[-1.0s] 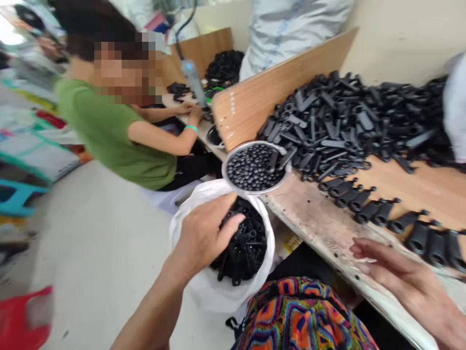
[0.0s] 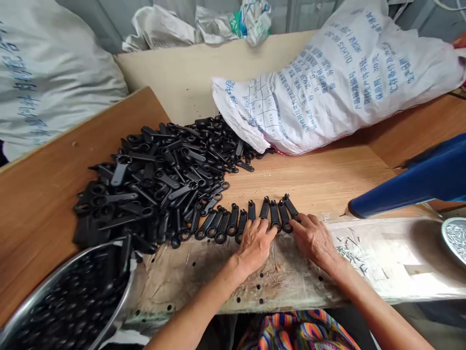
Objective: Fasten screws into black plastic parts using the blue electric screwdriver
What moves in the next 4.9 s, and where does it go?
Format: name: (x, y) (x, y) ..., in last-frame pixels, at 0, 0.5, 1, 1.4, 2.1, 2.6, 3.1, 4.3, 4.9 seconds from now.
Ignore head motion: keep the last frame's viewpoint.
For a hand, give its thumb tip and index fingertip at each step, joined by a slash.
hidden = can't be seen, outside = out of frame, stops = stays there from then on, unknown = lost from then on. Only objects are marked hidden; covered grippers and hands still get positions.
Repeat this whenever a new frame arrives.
bunch of four black plastic parts: (279, 212) (275, 210) (276, 220) (282, 228) (294, 267) (292, 271) stops
bunch of three black plastic parts: (242, 220) (242, 220) (242, 220) (242, 220) (242, 220) (242, 220) (242, 220) (242, 270) (242, 270)
left hand: (249, 237)/(254, 233) (253, 236)/(261, 232) (254, 244)/(264, 238) (252, 249)/(265, 240) (262, 318)/(277, 303) (212, 249)/(219, 240) (212, 247)/(222, 245) (198, 255)/(198, 242) (195, 249)/(199, 238)
right hand: (277, 232)/(267, 225) (274, 236)/(267, 235) (273, 255)/(271, 257) (278, 262)/(273, 263) (295, 305)/(284, 297) (234, 244)/(229, 246) (235, 245)/(231, 247) (326, 279)/(318, 257) unknown

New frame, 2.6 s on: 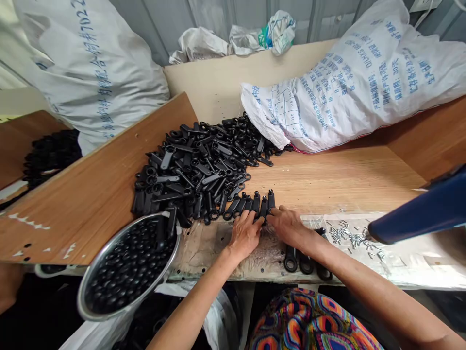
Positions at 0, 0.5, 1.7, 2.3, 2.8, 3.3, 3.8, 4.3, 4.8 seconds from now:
bunch of three black plastic parts: (263, 205) (262, 206) (262, 248) stops
bunch of three black plastic parts: (239, 206) (239, 206) (239, 206) (238, 206) (239, 209) (235, 211) (233, 214) (231, 214) (228, 239)
left hand: (235, 228)/(241, 222) (235, 228)/(243, 228) (224, 231)/(224, 221) (220, 227)/(224, 220) (220, 227)/(223, 223) (213, 229)/(222, 224) (213, 235)/(220, 228) (213, 237)/(218, 231) (209, 269)/(219, 262)
right hand: (255, 224)/(250, 227) (256, 226)/(252, 229) (343, 258)/(335, 241) unknown

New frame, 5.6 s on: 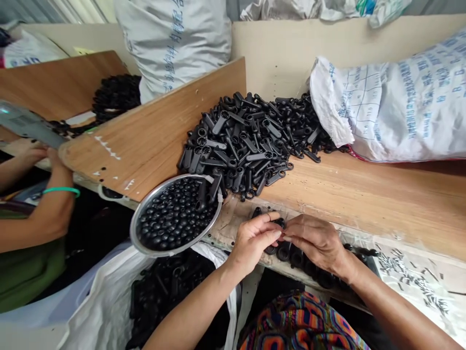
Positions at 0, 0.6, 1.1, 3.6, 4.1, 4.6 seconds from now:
left hand: (260, 234)/(259, 218) (253, 324)/(235, 335) (235, 294)/(234, 310) (236, 248)/(245, 243) (328, 270)/(343, 274) (358, 245)/(363, 253)
right hand: (267, 242)/(260, 239) (271, 211)/(264, 216) (252, 209)/(252, 217) unknown

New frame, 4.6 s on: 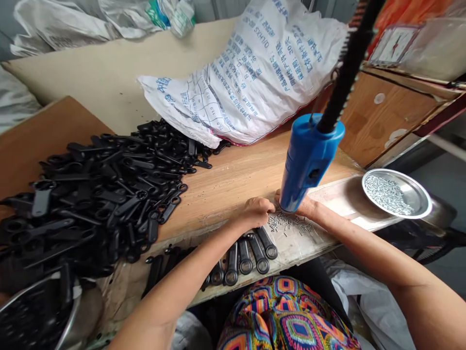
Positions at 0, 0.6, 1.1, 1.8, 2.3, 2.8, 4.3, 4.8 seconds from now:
bunch of four black plastic parts: (250, 253) (250, 253) (250, 253) (250, 253) (250, 253) (250, 253) (250, 236) (251, 237)
bunch of three black plastic parts: (211, 269) (211, 269) (211, 269) (211, 269) (211, 269) (211, 269) (211, 269) (206, 255)
left hand: (243, 216)/(251, 218) (229, 203)/(234, 201) (136, 264)/(140, 254) (142, 259)/(155, 250) (141, 262)/(155, 252) (149, 259)/(158, 251) (158, 305)/(154, 285) (185, 301)/(185, 284)

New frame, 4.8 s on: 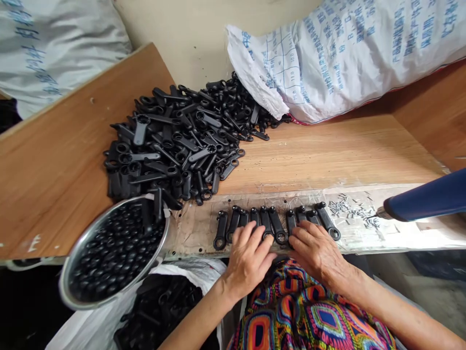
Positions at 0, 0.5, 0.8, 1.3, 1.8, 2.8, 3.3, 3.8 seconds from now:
blue electric screwdriver: (428, 197) (428, 197) (428, 197) (428, 197) (428, 197) (420, 191) (415, 192) (392, 190)
bunch of four black plastic parts: (312, 220) (314, 222) (310, 225) (304, 215) (298, 219) stops
bunch of three black plastic parts: (267, 222) (266, 219) (266, 222) (260, 215) stops
left hand: (251, 254)/(251, 239) (260, 244)/(265, 242) (283, 256)/(288, 242) (312, 263)/(326, 244) (301, 261)/(316, 235) (301, 255)/(323, 240) (301, 252)/(322, 237) (302, 250)/(322, 236)
right hand: (271, 249)/(271, 247) (281, 246)/(276, 244) (299, 246)/(291, 238) unknown

